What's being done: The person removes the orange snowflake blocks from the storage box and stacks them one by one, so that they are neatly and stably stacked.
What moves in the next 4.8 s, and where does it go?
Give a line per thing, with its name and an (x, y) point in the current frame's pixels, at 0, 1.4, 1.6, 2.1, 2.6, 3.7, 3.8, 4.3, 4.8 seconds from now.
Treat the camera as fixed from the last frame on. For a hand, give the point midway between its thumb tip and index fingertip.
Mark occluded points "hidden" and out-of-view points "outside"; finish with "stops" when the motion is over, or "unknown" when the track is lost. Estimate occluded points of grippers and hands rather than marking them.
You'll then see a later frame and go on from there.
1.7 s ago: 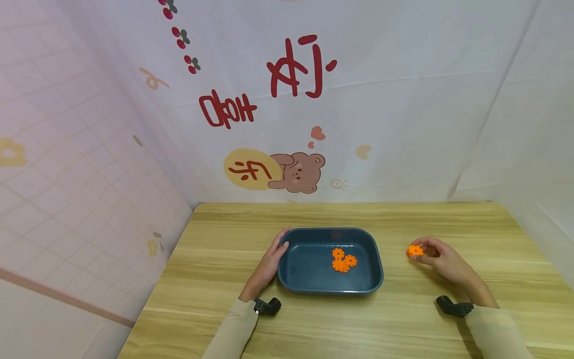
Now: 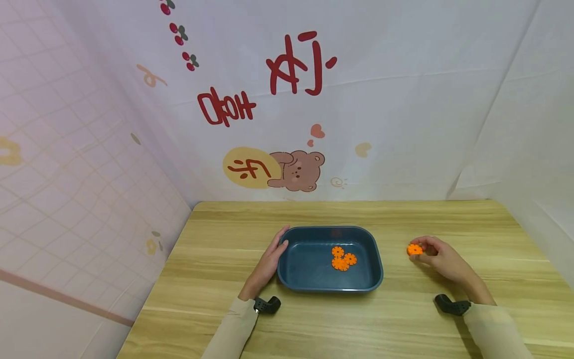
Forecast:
right hand: (415, 252) (371, 231) (359, 233) (337, 247) (334, 260) stops

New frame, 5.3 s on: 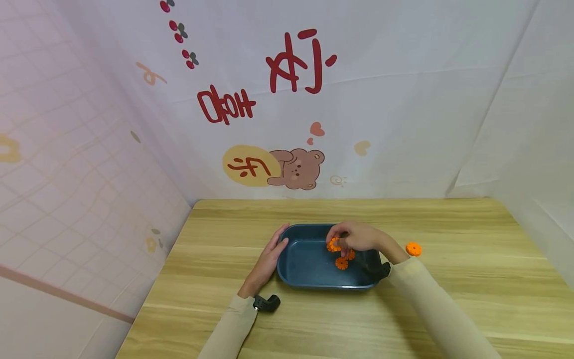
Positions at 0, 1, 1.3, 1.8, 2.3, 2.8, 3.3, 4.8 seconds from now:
orange snowflake block: (334, 244) (351, 238) (357, 237) (371, 234) (385, 232) (405, 236) (415, 241) (414, 246)
right hand: (334, 246) (348, 243) (355, 242) (371, 240) (385, 238) (404, 240) (416, 244) (415, 249)

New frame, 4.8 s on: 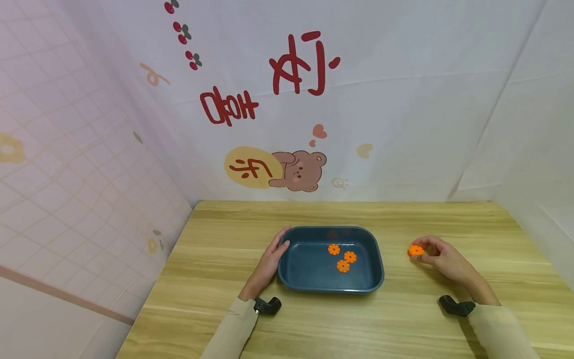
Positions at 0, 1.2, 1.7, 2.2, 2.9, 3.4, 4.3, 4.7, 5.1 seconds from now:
right hand: (417, 252) (416, 251) (409, 238) (375, 227) (338, 249) (339, 266) stops

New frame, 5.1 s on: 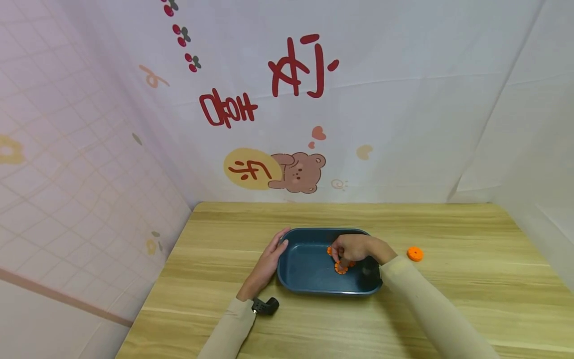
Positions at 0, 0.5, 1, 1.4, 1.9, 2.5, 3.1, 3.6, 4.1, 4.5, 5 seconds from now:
orange snowflake block: (341, 267) (341, 263) (341, 248) (346, 241) (351, 241) (362, 236) (388, 232) (410, 238) (420, 249) stops
right hand: (340, 268) (339, 263) (338, 250) (346, 243) (350, 246) (361, 240) (389, 236) (412, 243) (423, 251) (422, 254) (419, 254)

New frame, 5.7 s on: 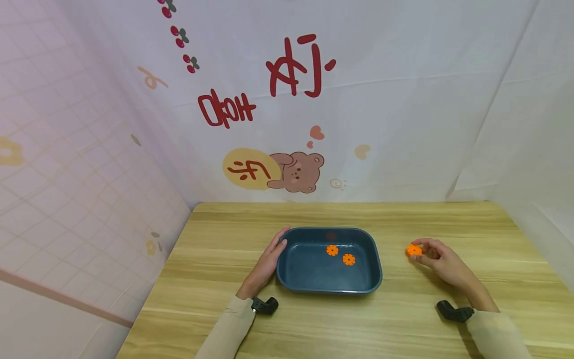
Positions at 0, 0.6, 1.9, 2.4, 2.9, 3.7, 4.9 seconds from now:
right hand: (417, 253) (416, 253) (398, 235) (365, 238) (351, 254) (350, 262) (355, 263)

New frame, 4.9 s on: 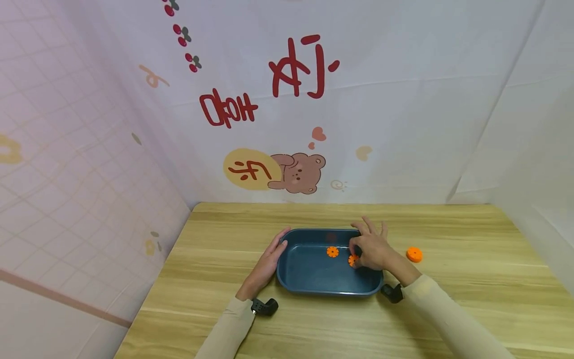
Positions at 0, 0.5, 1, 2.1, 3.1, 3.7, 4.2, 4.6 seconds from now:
orange snowflake block: (353, 260) (354, 260) (350, 249) (379, 236) (412, 239) (417, 245) (417, 251) (416, 250)
right hand: (356, 265) (357, 261) (355, 251) (384, 236) (412, 242) (419, 248) (419, 253) (417, 253)

